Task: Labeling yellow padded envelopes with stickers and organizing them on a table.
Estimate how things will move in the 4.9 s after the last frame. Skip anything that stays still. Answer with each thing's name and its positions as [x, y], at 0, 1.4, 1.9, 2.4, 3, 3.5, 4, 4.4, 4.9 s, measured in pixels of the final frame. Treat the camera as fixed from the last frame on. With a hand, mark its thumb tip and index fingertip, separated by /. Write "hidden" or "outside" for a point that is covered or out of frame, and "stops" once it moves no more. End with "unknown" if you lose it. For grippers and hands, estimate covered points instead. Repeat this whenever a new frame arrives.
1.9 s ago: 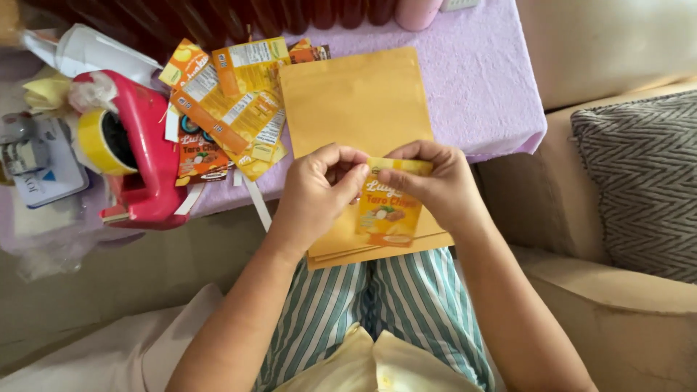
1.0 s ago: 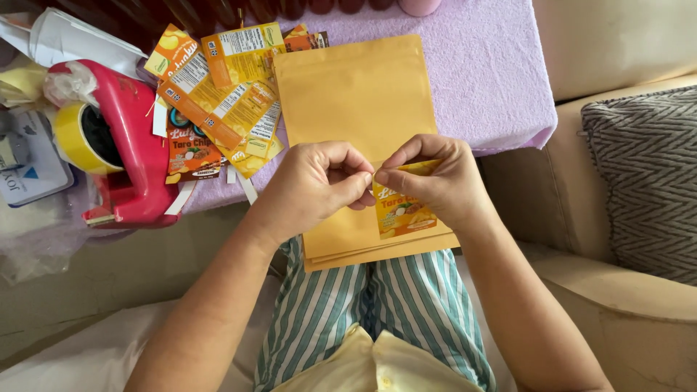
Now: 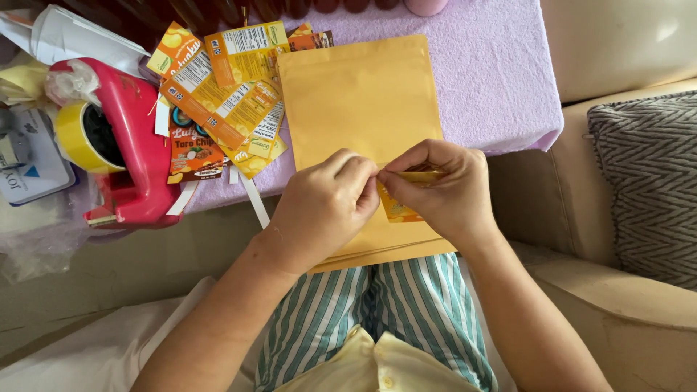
yellow Taro Chips logo sticker: [408, 196] [404, 199] [401, 203] [401, 202] [401, 203] [401, 200] [399, 200] [399, 207] [398, 212]
left hand: [365, 172]/[368, 181] [364, 183]/[368, 192] [363, 187]/[368, 193] [361, 184]/[366, 192] [359, 179]/[361, 189] [356, 175]/[355, 187] [364, 180]/[362, 180] [360, 179]/[361, 191] [361, 190]/[361, 199]
right hand: [384, 179]/[389, 170] [373, 192]/[381, 175] [371, 199]/[380, 178] [372, 194]/[383, 175] [373, 194]/[384, 176] [373, 186]/[383, 174] [372, 183]/[379, 172] [373, 192]/[383, 177] [369, 200]/[380, 181]

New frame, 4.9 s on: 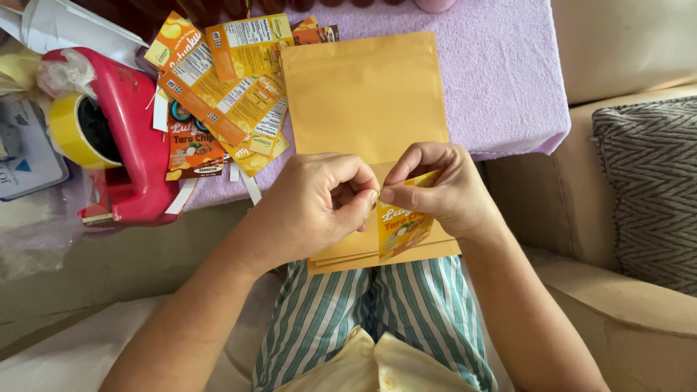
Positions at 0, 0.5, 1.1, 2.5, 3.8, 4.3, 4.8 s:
yellow Taro Chips logo sticker: [407, 217] [409, 215] [407, 215] [334, 163] [379, 158] [370, 187] [362, 112]
left hand: [371, 194]/[371, 203] [370, 193]/[372, 202] [365, 191]/[368, 204] [373, 201]/[374, 199] [369, 188]/[367, 156] [351, 196]/[351, 165] [351, 113]/[342, 118]
right hand: [376, 204]/[388, 184] [380, 204]/[392, 183] [378, 207]/[390, 191] [379, 196]/[380, 186] [397, 184]/[382, 164] [364, 178]/[379, 180] [365, 123]/[374, 83]

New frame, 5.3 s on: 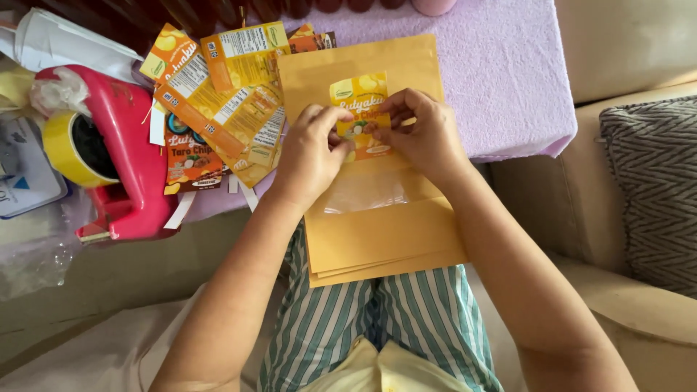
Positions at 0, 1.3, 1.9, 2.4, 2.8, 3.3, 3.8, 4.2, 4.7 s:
yellow Taro Chips logo sticker: [360, 117] [361, 120] [361, 121] [360, 120] [360, 120] [360, 120] [364, 122] [365, 106] [359, 99]
left hand: [348, 145]/[349, 120] [349, 148]/[348, 119] [352, 165]/[360, 130] [354, 163]/[356, 134] [356, 161]/[358, 128] [354, 161]/[357, 117] [317, 183]/[324, 184] [349, 122]/[354, 108] [352, 131]/[359, 106]
right hand: [376, 136]/[384, 108] [381, 137]/[380, 114] [376, 137]/[361, 102] [369, 135]/[356, 91] [364, 125]/[352, 90] [372, 125]/[372, 83] [372, 89]/[354, 79] [343, 88]/[336, 84] [340, 88]/[335, 84]

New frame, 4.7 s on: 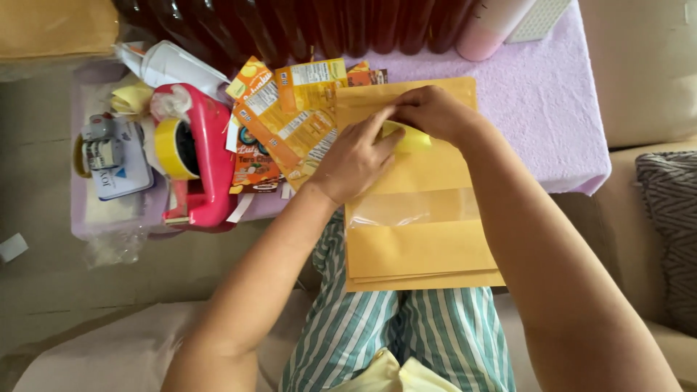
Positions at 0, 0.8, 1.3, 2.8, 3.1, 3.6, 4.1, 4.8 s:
yellow Taro Chips logo sticker: [406, 124] [406, 144] [406, 144] hidden hidden hidden hidden hidden
yellow windowed envelope: [415, 176] [415, 176] [418, 178] [506, 174] [443, 198] [420, 215] stops
pale yellow sticker backing paper: [406, 137] [182, 50] [136, 67] [136, 73] stops
yellow-orange nutrition facts sticker: [301, 137] [301, 137] [301, 137] [308, 126] [300, 116] [337, 183] [447, 254] [448, 269]
left hand: [397, 152]/[406, 130] [148, 94]/[148, 103] [191, 110]/[181, 98] [302, 148]/[292, 128] [297, 139]/[292, 125] [302, 202]/[304, 197] [399, 252]/[407, 236] [418, 269]/[415, 257]
right hand: [390, 114]/[385, 110] [376, 168]/[380, 123] [352, 274]/[355, 228] [612, 239]/[628, 208] [534, 266]/[538, 237] [495, 329]/[522, 303] [469, 234]/[455, 209] [454, 230]/[440, 219]

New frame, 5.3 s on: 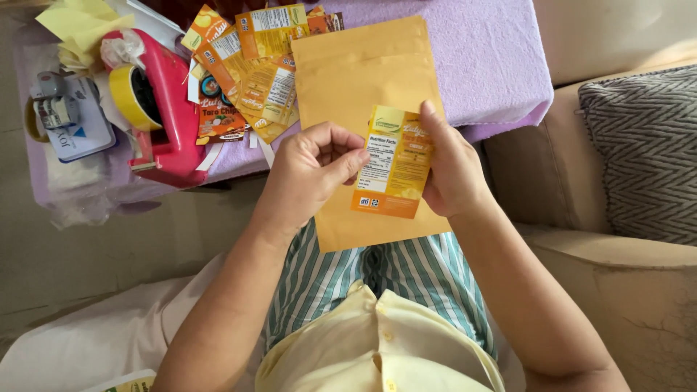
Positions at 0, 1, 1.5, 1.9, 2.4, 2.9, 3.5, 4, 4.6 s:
yellow-orange nutrition facts sticker: [394, 162] [386, 161] [386, 173] [380, 176] [395, 197] [395, 195] [394, 198] [392, 197] [387, 199]
left hand: [366, 155]/[366, 147] [354, 159]/[354, 153] [349, 145]/[351, 137] [345, 140]/[347, 133] [360, 173]/[366, 169] [362, 176]/[366, 176] [362, 176]/[364, 180] [352, 168]/[353, 180] [350, 170]/[352, 178]
right hand: [418, 105]/[392, 117] [436, 110]/[388, 124] [383, 138]/[378, 146] [381, 140]/[375, 144] [368, 175]/[375, 164] [368, 178]/[378, 166] [366, 180]/[381, 138] [365, 177]/[381, 124] [360, 175]/[377, 119]

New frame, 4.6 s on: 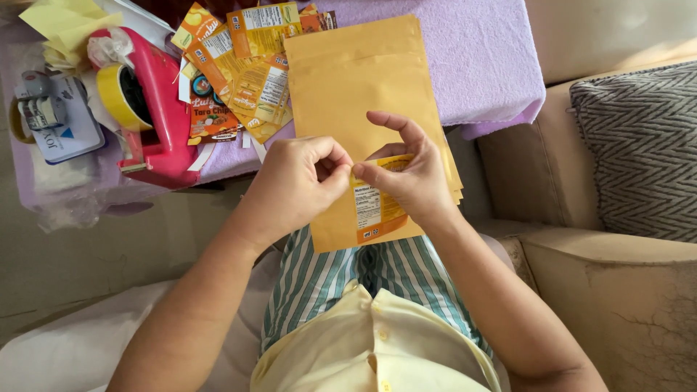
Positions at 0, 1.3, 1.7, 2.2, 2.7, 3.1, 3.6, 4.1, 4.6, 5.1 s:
right hand: [355, 174]/[371, 117] [356, 180]/[375, 112] [355, 180]/[375, 112] [358, 178]/[378, 110] [361, 177]/[381, 108] [363, 181]/[375, 109] stops

